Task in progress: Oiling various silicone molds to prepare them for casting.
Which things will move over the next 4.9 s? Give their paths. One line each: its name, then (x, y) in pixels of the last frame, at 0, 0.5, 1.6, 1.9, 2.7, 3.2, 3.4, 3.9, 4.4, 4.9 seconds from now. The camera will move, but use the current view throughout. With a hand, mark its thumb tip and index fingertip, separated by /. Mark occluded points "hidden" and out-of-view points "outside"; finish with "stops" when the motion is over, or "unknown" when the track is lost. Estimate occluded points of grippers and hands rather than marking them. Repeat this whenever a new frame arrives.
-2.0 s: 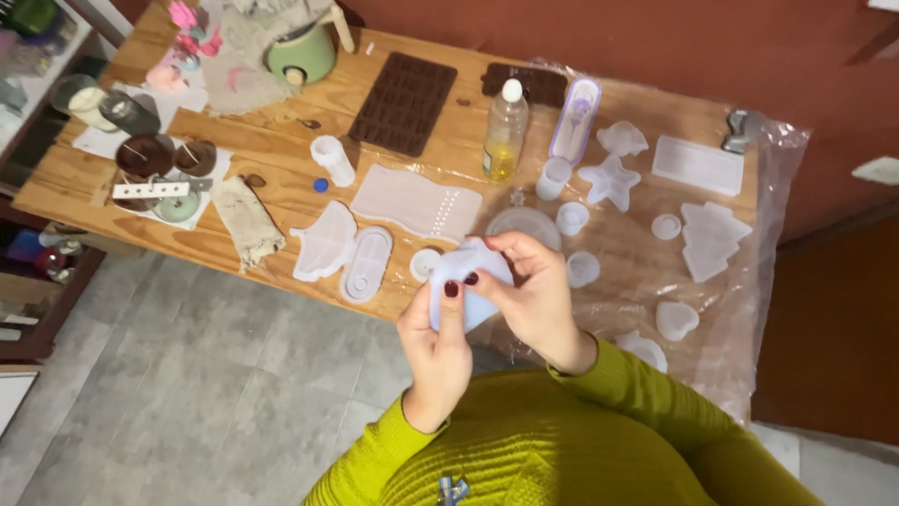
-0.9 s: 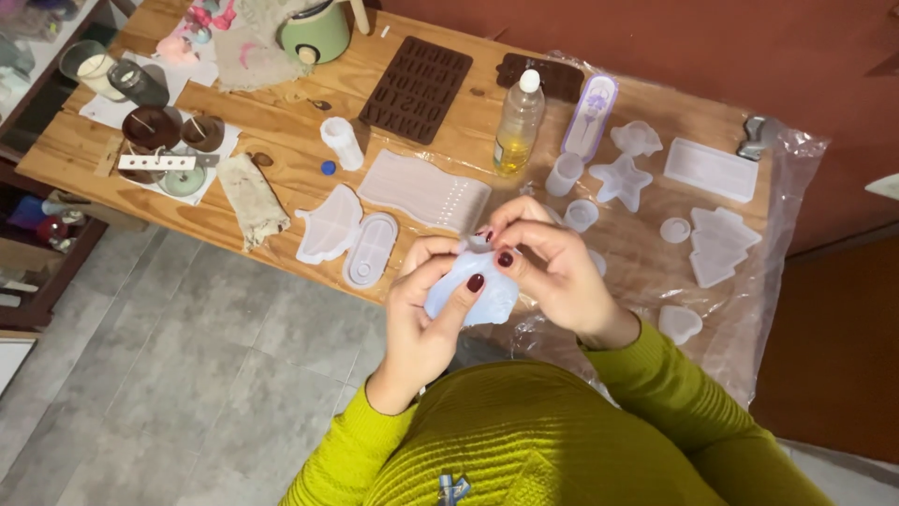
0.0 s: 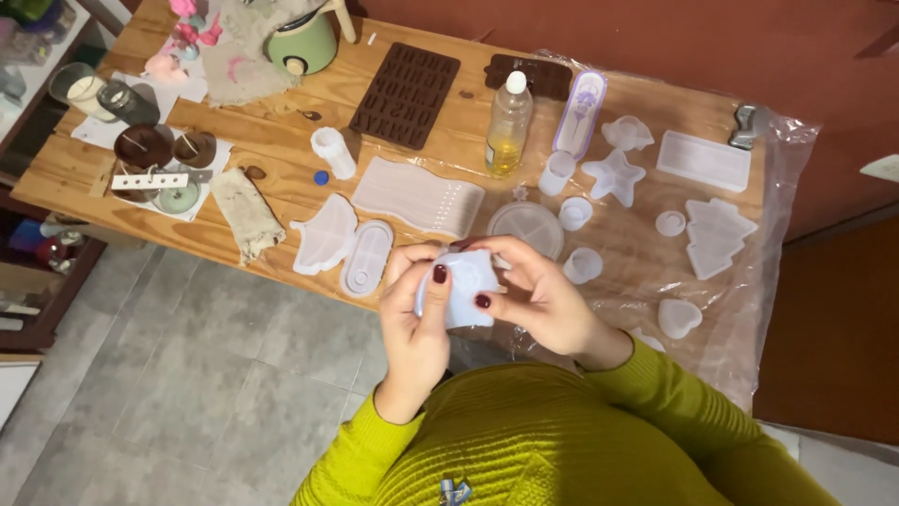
translucent cup-shaped silicone figure mold: (462, 288) (465, 262) (475, 269) (471, 269) (421, 273) (444, 258) (452, 275) (462, 283) (458, 288) (471, 283)
left hand: (443, 272)/(453, 267) (470, 271)/(461, 253) (498, 290)/(464, 258) (466, 267)/(455, 256) (408, 259)/(417, 221) (430, 272)/(471, 236) (441, 265)/(457, 232) (414, 248)/(464, 220) (397, 263)/(439, 239) (450, 282)/(467, 238)
right hand: (482, 303)/(474, 255) (485, 284)/(507, 200) (499, 270)/(505, 223) (500, 264)/(504, 217) (471, 299)/(464, 272) (454, 323)/(442, 313) (465, 334)/(483, 315) (478, 327)/(491, 279) (492, 314)/(488, 300) (520, 284)/(516, 278)

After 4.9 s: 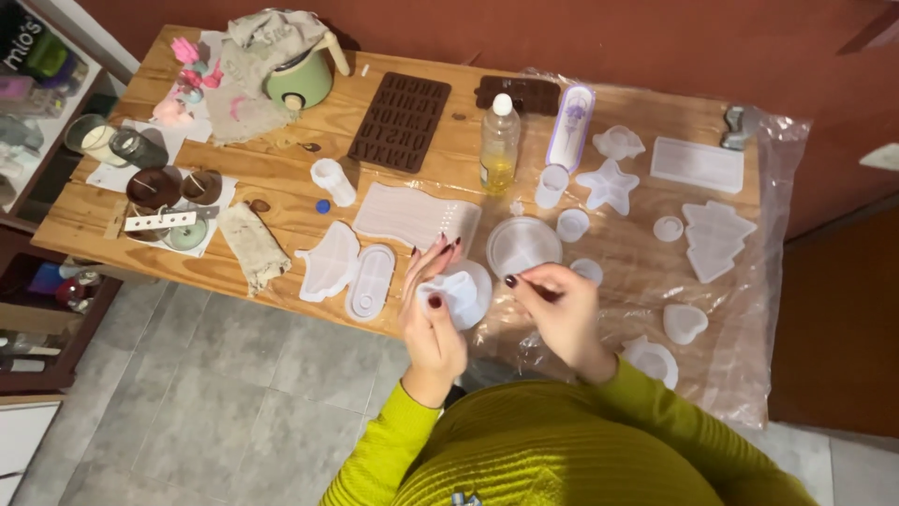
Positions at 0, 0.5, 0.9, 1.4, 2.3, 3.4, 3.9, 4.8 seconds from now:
translucent cup-shaped silicone figure mold: (458, 294) (481, 321) (478, 330) (512, 358) (504, 347) (522, 310) (512, 267) (501, 240)
left hand: (435, 294)/(452, 250) (466, 291)/(482, 298) (458, 289)/(470, 300) (458, 334)/(479, 318) (484, 300)/(491, 303) (496, 321)/(489, 307) (493, 288)/(485, 279) (481, 284)/(472, 291)
right hand: (514, 291)/(510, 284) (492, 336)/(490, 305) (499, 333)/(496, 317) (524, 345)/(518, 339) (534, 377)/(509, 351) (532, 281)/(553, 286) (513, 261)/(543, 263) (515, 270)/(536, 279)

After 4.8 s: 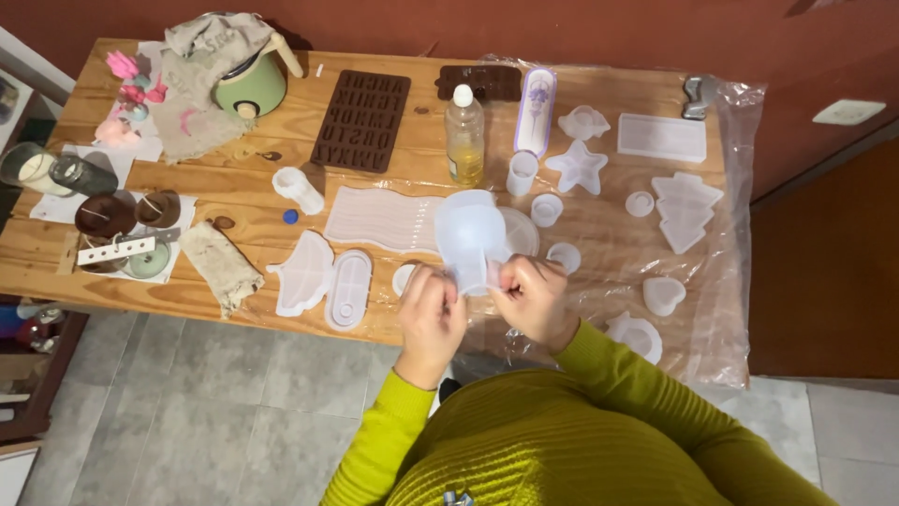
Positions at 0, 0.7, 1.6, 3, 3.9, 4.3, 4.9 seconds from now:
translucent cup-shaped silicone figure mold: (471, 242) (517, 308) (503, 311) stops
star-shaped silicone mold: (577, 167) (577, 167) (577, 167) (577, 167) (577, 167) (573, 157) (553, 233)
left hand: (455, 288)/(447, 296) (448, 300)/(442, 294) (439, 320)/(434, 315) (410, 350)/(411, 337) (440, 366)/(438, 358) (450, 389)/(449, 379) (557, 280)/(526, 218)
right hand: (488, 271)/(509, 277) (536, 297)/(534, 294) (591, 255)/(587, 247) (487, 257)/(490, 246) (571, 181)/(573, 152) (572, 181)/(569, 164) (577, 273)/(578, 262)

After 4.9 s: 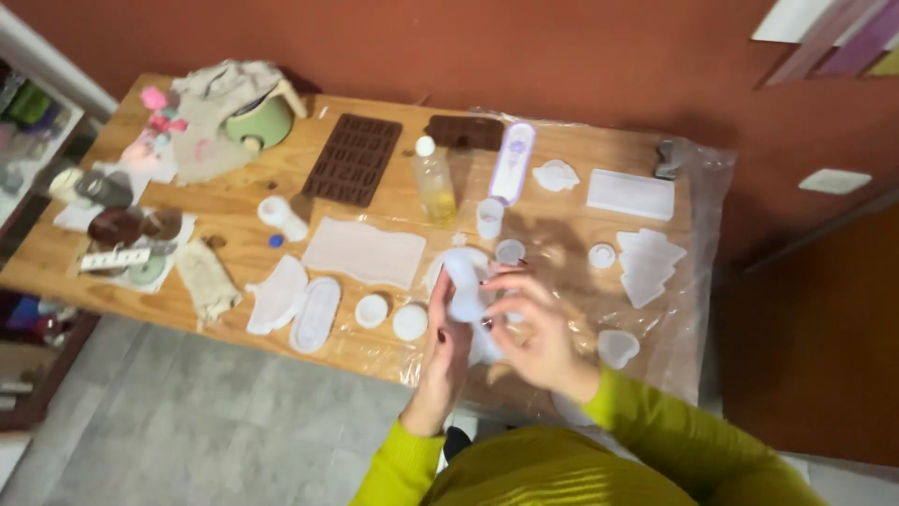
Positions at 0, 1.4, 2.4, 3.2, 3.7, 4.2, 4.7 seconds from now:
star-shaped silicone mold: (465, 287) (337, 357) (313, 365) (329, 370) (324, 361) (313, 297) (311, 328)
clear plastic oil bottle with white cap: (434, 183) (434, 183) (394, 218) (397, 237) (380, 266) (390, 182) (411, 187)
left hand: (455, 332)/(449, 268) (327, 391)/(330, 363) (302, 392)/(317, 350) (317, 396)/(331, 355) (310, 394)/(321, 352) (300, 334)/(309, 303) (249, 348)/(284, 302)
right hand: (490, 326)/(489, 316) (428, 230)/(443, 189) (389, 277)/(308, 247) (391, 263)/(325, 267) (383, 308)/(335, 259) (384, 200)/(376, 152) (400, 198)/(419, 156)

